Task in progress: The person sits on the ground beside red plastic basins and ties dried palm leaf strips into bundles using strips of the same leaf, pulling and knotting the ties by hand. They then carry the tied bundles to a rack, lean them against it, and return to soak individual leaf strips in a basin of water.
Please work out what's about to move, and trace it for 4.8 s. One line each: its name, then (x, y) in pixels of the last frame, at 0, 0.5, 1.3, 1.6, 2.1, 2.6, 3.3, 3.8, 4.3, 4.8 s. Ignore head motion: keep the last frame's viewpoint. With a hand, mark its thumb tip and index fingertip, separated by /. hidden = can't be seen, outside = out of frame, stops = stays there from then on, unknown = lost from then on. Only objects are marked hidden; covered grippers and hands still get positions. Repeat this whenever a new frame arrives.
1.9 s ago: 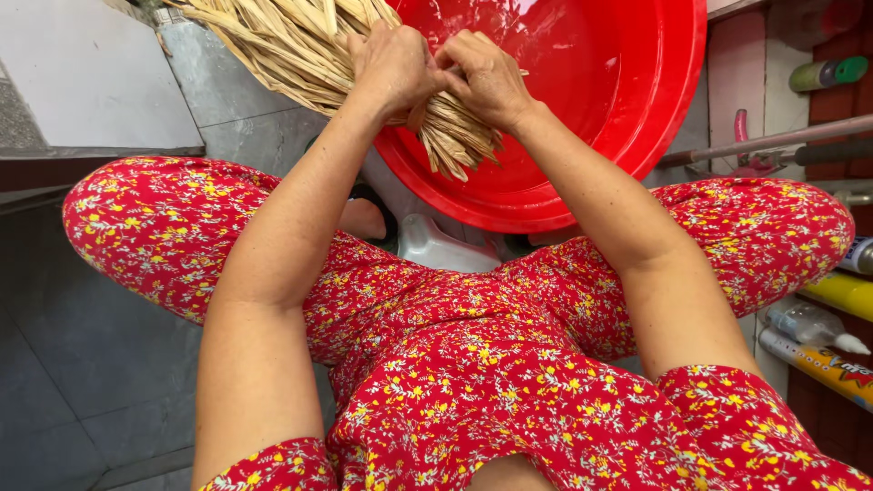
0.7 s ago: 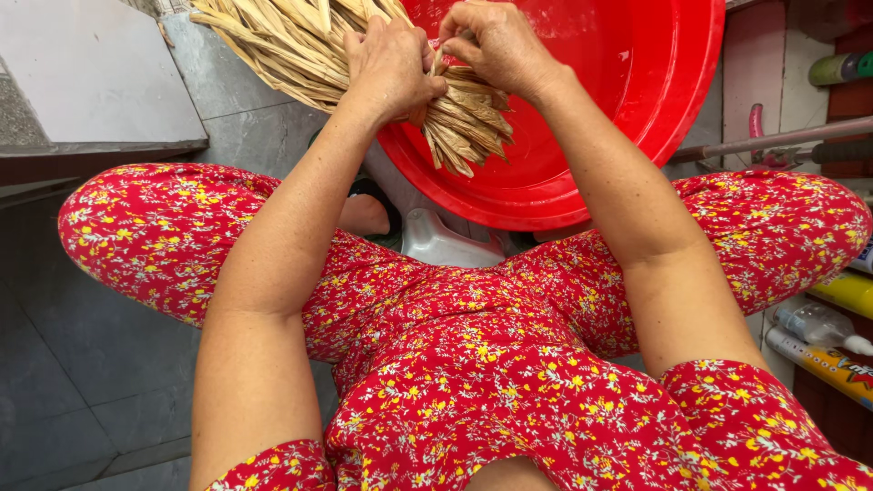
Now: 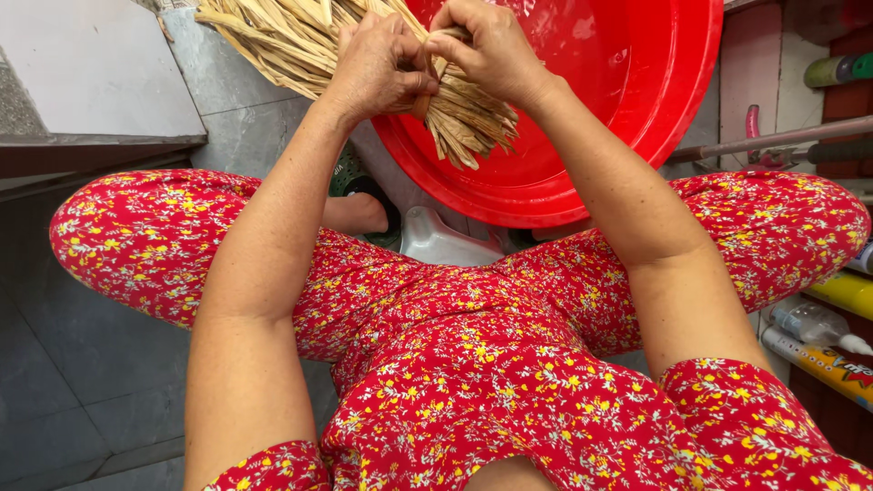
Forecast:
bundle of dried palm leaf strips: (327, 52) (320, 48) (321, 52) (321, 52) (323, 57) (323, 61) (321, 57) (320, 37) (327, 33) (325, 50)
left hand: (435, 93)/(422, 79) (425, 86)/(420, 73) (424, 92)/(416, 73) (429, 85)/(411, 74) (425, 87)/(423, 61) (419, 89)/(415, 75) (413, 82)/(407, 66) (411, 79)/(407, 61) (422, 80)/(414, 65) (427, 85)/(415, 88)
right hand: (430, 43)/(438, 32) (435, 81)/(443, 97) (423, 73)/(439, 92) (418, 42)/(426, 39) (429, 52)/(428, 44) (438, 79)/(431, 59) (431, 75)/(430, 71) (428, 75)/(426, 64) (431, 73)/(431, 68) (428, 88)/(432, 95)

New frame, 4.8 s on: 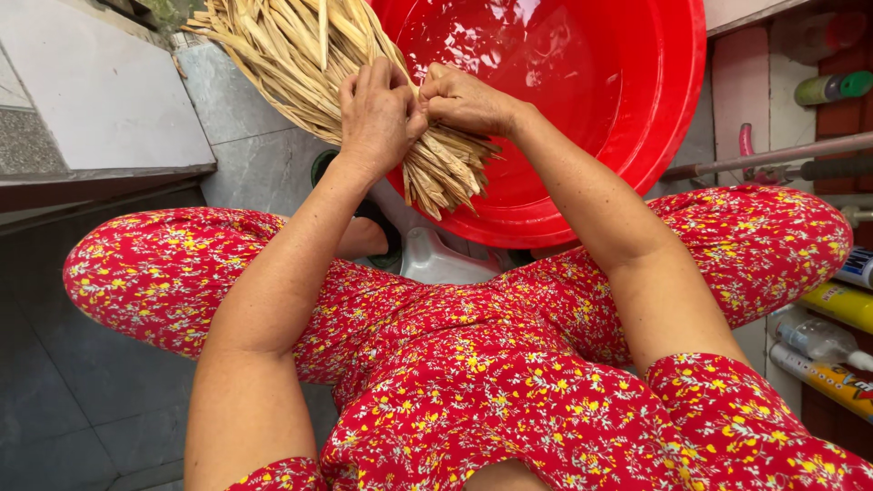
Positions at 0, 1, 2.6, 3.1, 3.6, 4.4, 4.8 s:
bundle of dried palm leaf strips: (325, 82) (340, 84) outside outside outside (197, 2) outside
single long dried palm leaf strip: hidden hidden outside outside outside (434, 110) outside
left hand: (422, 109)/(411, 113) (403, 114)/(409, 85) (393, 12)/outside outside outside (178, 24)/outside outside
right hand: (423, 113)/(428, 118) (453, 89)/(443, 102) outside unknown

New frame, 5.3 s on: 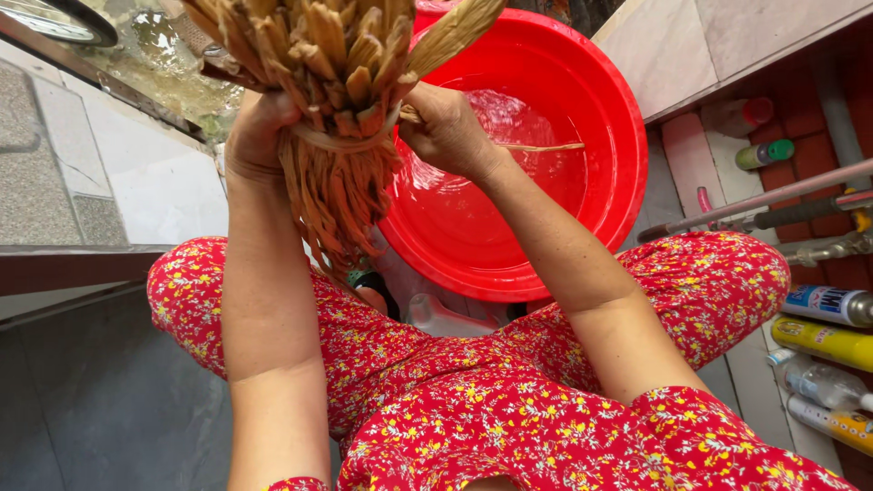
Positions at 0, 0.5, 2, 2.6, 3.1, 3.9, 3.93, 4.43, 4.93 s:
bundle of dried palm leaf strips: (338, 125) (265, 123) (435, 140) (438, 153) (408, 174) (407, 179) (407, 179) (400, 187) (399, 189)
left hand: (283, 105)/(305, 48) (142, 108)/(244, 10) (463, 195)/(441, 16) (487, 207)/(449, 38) (491, 165)/(475, 82) (503, 179)/(444, 50) (503, 178)/(443, 50) (500, 177)/(490, 110) (504, 174)/(490, 116)
right hand: (404, 115)/(388, 98) (363, 109)/(361, 94) (486, 211)/(503, 36) (472, 180)/(489, 51) (458, 143)/(489, 93) (451, 142)/(476, 78) (449, 136)/(472, 81) (459, 119)/(474, 105) (481, 106)/(479, 122)

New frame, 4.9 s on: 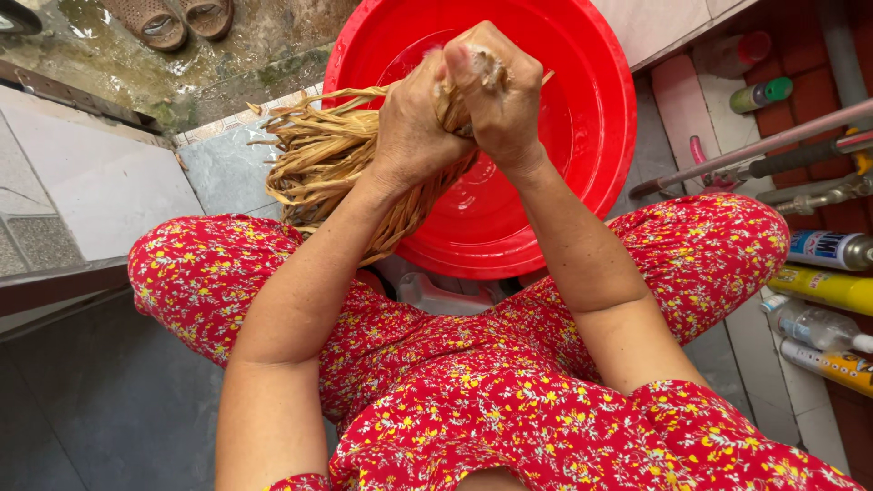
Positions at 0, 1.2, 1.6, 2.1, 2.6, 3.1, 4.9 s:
bundle of dried palm leaf strips: (371, 153) (388, 133) (392, 142) (392, 141) (392, 129) (404, 138) (364, 126)
single long dried palm leaf strip: hidden hidden (468, 33) (485, 36) (608, 121) (457, 75) (377, 106)
left hand: (483, 127)/(462, 63) (433, 132)/(435, 61) (441, 122)/(419, 18) (447, 103)/(404, 10) (450, 74)/(386, 4) (447, 102)/(440, 60) unknown

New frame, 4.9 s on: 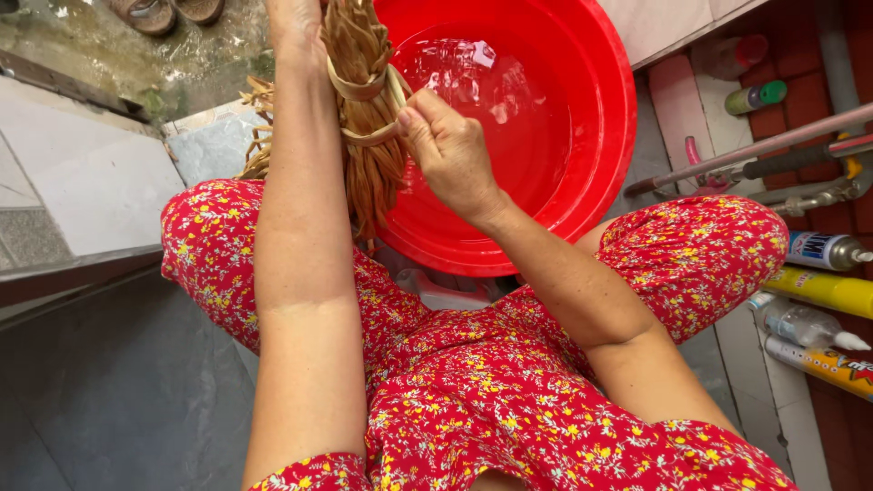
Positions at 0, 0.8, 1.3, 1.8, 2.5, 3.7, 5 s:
bundle of dried palm leaf strips: (362, 109) (371, 110) (378, 124) (383, 120) (361, 119) (362, 113) (366, 122)
single long dried palm leaf strip: (375, 89) (417, 15) (422, 27) (428, 38) (442, 94) (426, 77) (455, 72)
right hand: (403, 108)/(407, 126) (420, 35)/(420, 41) (437, 12)/(432, 32) (440, 77)/(448, 60) (438, 35)/(454, 41) (446, 43)/(445, 38) (494, 18)/(492, 42)

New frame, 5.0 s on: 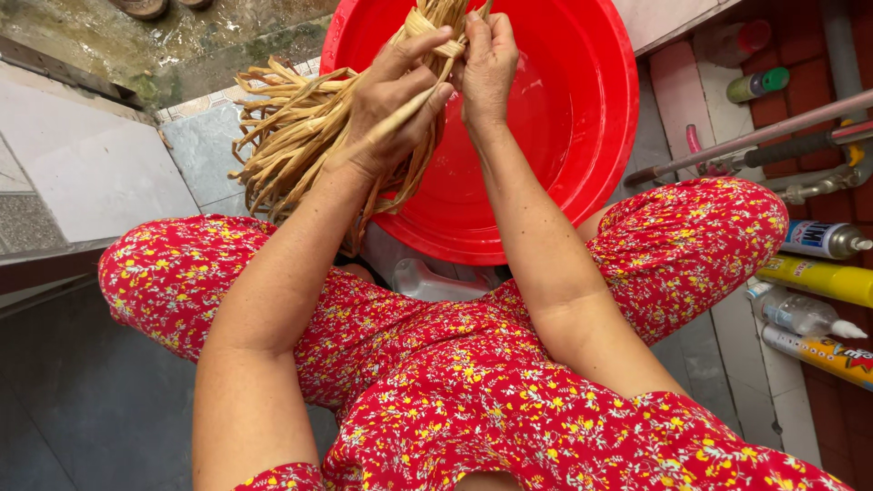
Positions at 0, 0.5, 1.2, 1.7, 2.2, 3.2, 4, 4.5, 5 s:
bundle of dried palm leaf strips: (348, 120) (350, 110) (274, 34) outside (223, 13) (233, 31) (251, 35) (243, 45) (252, 37)
single long dried palm leaf strip: (436, 68) (424, 41) (198, 48) hidden hidden (212, 68) (266, 51) (244, 67) (267, 52)
left hand: (447, 90)/(433, 89) (435, 86)/(433, 88) (267, 60)/outside (246, 66)/outside (244, 37)/outside (234, 43)/outside (267, 83)/outside (246, 89)/outside (256, 76)/outside
right hand: (475, 11)/(474, 36) outside/(458, 4) (335, 101)/outside (240, 14)/outside (274, 36)/outside outside outside outside unknown

